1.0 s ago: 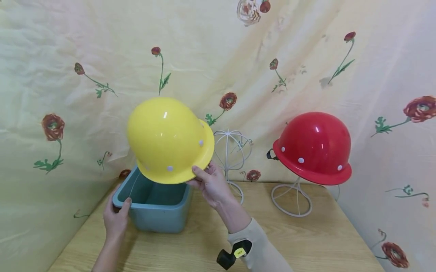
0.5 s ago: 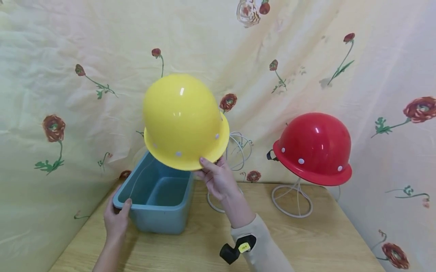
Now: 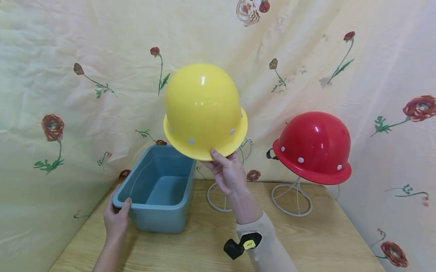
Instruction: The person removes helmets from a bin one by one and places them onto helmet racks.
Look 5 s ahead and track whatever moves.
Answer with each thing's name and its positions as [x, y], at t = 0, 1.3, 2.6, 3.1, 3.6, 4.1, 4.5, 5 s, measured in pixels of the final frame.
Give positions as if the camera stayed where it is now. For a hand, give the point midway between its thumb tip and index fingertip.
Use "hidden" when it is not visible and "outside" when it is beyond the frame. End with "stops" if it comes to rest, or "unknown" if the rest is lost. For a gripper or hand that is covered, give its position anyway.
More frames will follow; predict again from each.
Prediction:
yellow hard hat: [204, 113] [231, 112] [229, 130] [229, 134] [229, 138] [228, 143] stops
right hand: [221, 142] [240, 141] [238, 154] [238, 157] [237, 161] [236, 165] [235, 167] [233, 170]

